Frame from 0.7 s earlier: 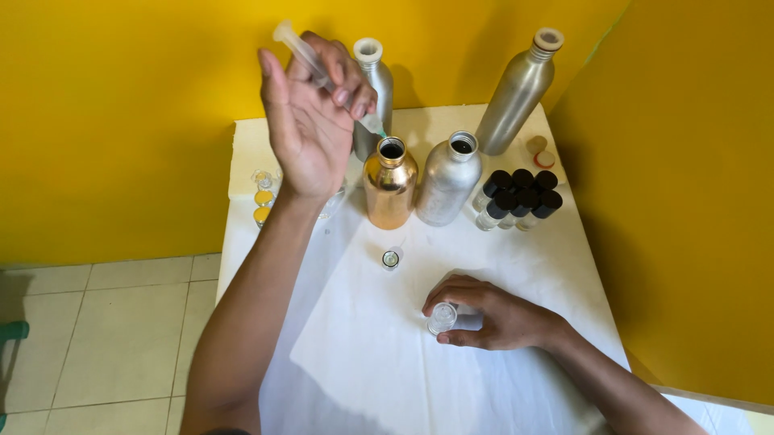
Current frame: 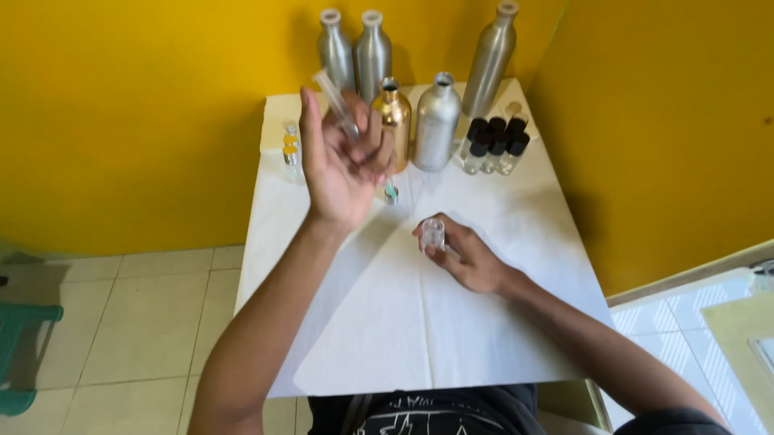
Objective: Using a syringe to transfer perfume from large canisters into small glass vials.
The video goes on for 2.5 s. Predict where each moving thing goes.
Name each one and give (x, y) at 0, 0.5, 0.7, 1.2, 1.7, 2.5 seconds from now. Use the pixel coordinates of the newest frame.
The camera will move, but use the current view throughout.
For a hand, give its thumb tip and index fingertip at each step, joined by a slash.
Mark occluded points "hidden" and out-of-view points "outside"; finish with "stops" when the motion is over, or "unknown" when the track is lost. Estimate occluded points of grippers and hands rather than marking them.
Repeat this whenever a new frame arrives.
plastic syringe with green needle hub: (353, 130) (372, 190) (378, 187) (387, 192) (394, 202) (398, 208)
small clear glass vial: (433, 236) (438, 264) (431, 255) (442, 272) (438, 280) (437, 284)
left hand: (305, 97)/(362, 127) (311, 142)/(363, 193) (324, 138)/(368, 192) (341, 139)/(370, 191) (366, 148)/(380, 193) (380, 157)/(396, 180)
right hand: (431, 248)/(420, 237) (436, 275)/(421, 267) (435, 266)/(412, 256) (465, 252)/(417, 262) (457, 253)/(419, 273) (462, 256)/(417, 277)

